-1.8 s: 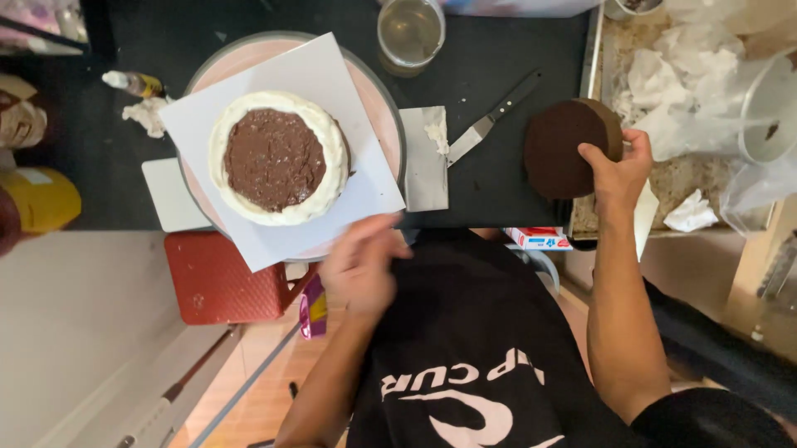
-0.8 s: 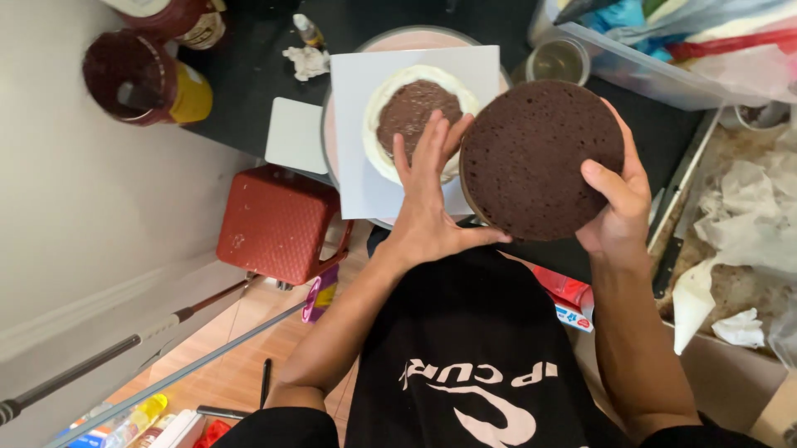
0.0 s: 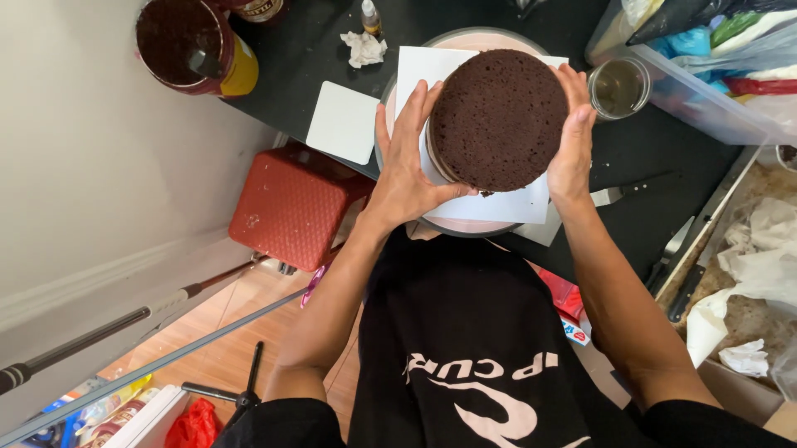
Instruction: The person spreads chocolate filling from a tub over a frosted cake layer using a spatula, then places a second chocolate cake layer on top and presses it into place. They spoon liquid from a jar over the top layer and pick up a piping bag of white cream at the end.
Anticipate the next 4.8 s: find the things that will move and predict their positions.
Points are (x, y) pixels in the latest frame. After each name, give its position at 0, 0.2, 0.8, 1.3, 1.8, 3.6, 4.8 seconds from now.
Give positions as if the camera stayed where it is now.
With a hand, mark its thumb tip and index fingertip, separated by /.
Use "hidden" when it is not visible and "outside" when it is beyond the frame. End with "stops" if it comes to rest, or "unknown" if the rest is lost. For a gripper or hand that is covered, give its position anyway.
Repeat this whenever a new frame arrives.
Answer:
plain chocolate cake layer: (499, 121) (500, 124) (500, 115) (481, 121) (477, 143) (499, 114) (507, 124)
left hand: (479, 201)/(419, 85) (479, 204)/(419, 89) (434, 160)/(429, 94) (419, 122)/(420, 89) (414, 158)/(414, 113) (508, 152)/(534, 81) (583, 266)/(604, 254)
right hand: (585, 111)/(555, 72) (587, 111)/(555, 75) (581, 110)/(573, 70) (557, 101)/(561, 67) (537, 126)/(540, 99) unknown

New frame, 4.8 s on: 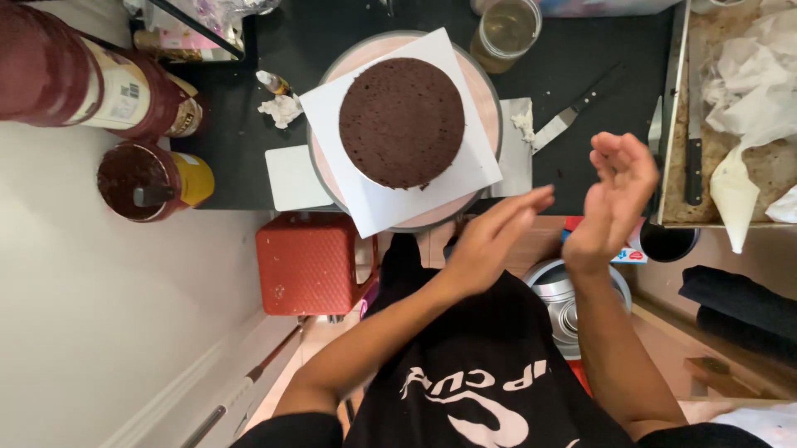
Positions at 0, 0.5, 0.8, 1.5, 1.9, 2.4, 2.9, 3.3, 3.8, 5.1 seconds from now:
plain chocolate cake layer: (401, 122) (401, 122) (401, 122) (387, 133) (382, 135) (389, 130) (386, 127) (389, 123) (389, 123) (398, 96)
left hand: (526, 214)/(548, 190) (491, 241)/(505, 227) (345, 229)/(345, 213) (362, 178)/(333, 130) (354, 170)/(325, 122) (400, 180)/(344, 104) (409, 177)/(363, 100) (508, 149)/(509, 101) (480, 272)/(482, 262) (323, 139)/(317, 122)
right hand: (593, 183)/(619, 141) (569, 188)/(572, 165) (514, 160)/(511, 133) (368, 177)/(344, 119) (378, 153)/(355, 93) (406, 167)/(396, 107) (407, 160)/(398, 103) (538, 192)/(545, 98) (549, 166)/(542, 152) (490, 104)/(475, 64)

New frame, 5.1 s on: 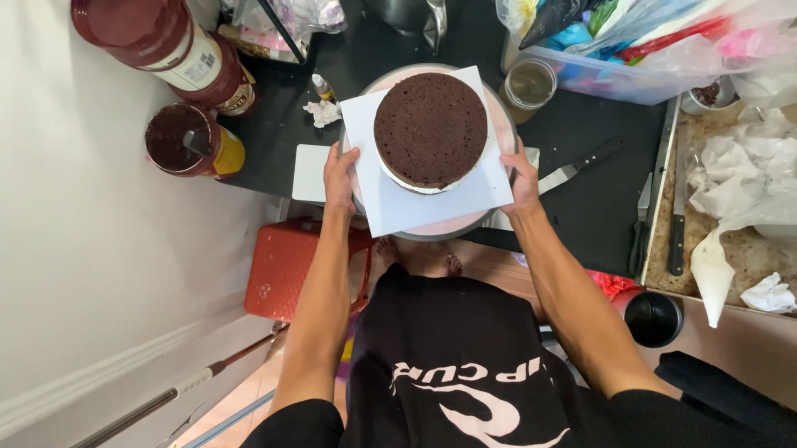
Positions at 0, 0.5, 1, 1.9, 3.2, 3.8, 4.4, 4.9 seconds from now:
plain chocolate cake layer: (431, 129) hidden hidden hidden (448, 156) (441, 148) stops
cake turntable with white board and frosted cake: (430, 153) (466, 44) outside outside (441, 171) (434, 166) stops
left hand: (356, 151)/(354, 138) outside outside outside (367, 155)/(373, 138) (347, 176)/(339, 163) (352, 202)/(333, 187) (355, 180)/(334, 164)
right hand: (505, 157)/(499, 124) (671, 18)/outside unknown

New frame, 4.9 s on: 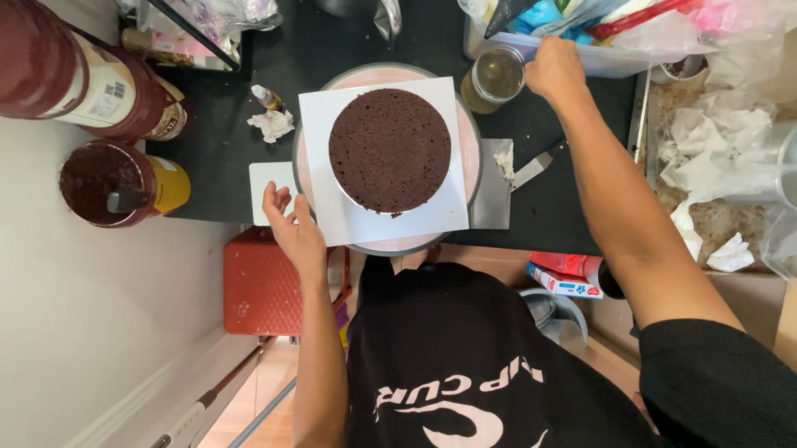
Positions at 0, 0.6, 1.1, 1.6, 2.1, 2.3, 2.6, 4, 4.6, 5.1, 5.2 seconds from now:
metal spoon: (517, 72) (523, 91) (522, 96) (525, 111) (507, 106) (481, 120) (442, 140) (527, 67) (506, 83) (521, 95) (523, 102)
left hand: (299, 199)/(272, 184) (310, 190)/(289, 168) (316, 190)/(285, 172) stops
right hand: (531, 66)/(540, 57) (553, 94)/(551, 106) (555, 103)/(549, 117) (562, 120)/(557, 134) (563, 115)/(558, 135) (541, 126)/(538, 148) (502, 144)/(502, 166) (565, 76)/(560, 94) (535, 89)/(529, 102) (552, 108)/(547, 121) (555, 115)/(550, 127)

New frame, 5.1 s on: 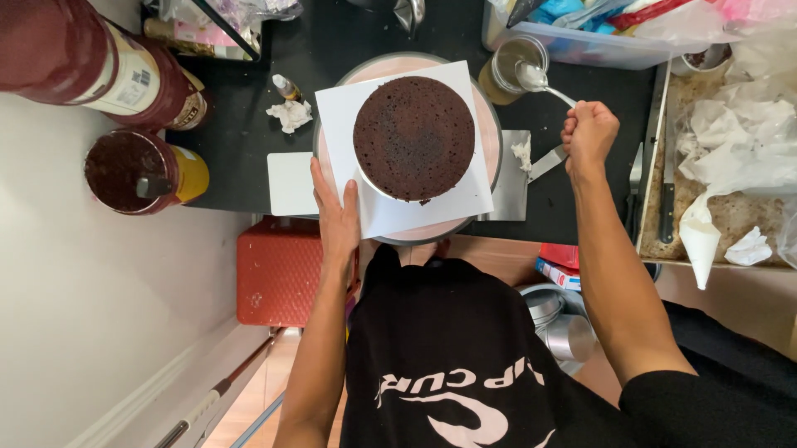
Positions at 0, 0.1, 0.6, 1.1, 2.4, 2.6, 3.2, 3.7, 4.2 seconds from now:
metal spoon: (548, 88) (550, 95) (550, 93) (486, 95) (496, 108) (502, 123) (488, 166) (449, 173) (542, 89)
right hand: (579, 101)/(574, 114) (582, 108)/(577, 120) (593, 106)/(587, 123) (546, 100)/(541, 120) (557, 119)/(552, 137) (562, 135)/(559, 152) (545, 181)/(542, 194) (504, 187)/(504, 197) (591, 93)/(587, 114)

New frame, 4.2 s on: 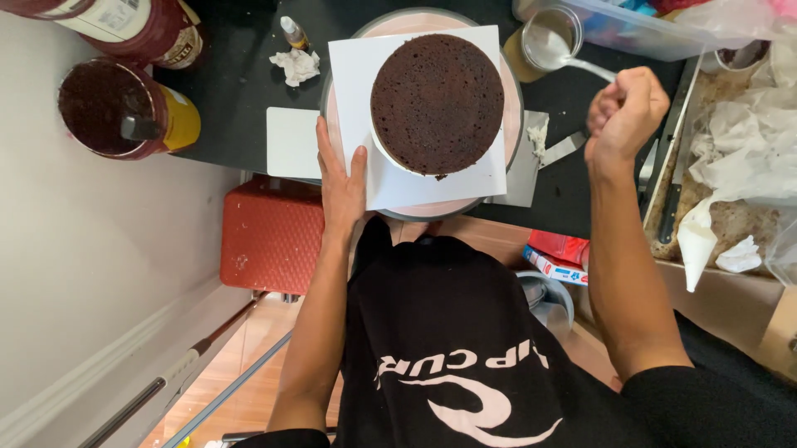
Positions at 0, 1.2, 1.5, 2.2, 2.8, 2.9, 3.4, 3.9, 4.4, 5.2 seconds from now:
metal spoon: (573, 62) (574, 67) (573, 79) (574, 72) (501, 83) (493, 83) (459, 61) (438, 70) (435, 118) (471, 165)
right hand: (624, 72)/(617, 94) (606, 84)/(599, 99) (606, 97)/(599, 111) (625, 93)/(615, 114) (562, 98)/(554, 119) (554, 96)/(547, 117) (518, 74)/(512, 96) (499, 84)/(495, 103) (499, 135)/(497, 150) (526, 193)/(525, 200)

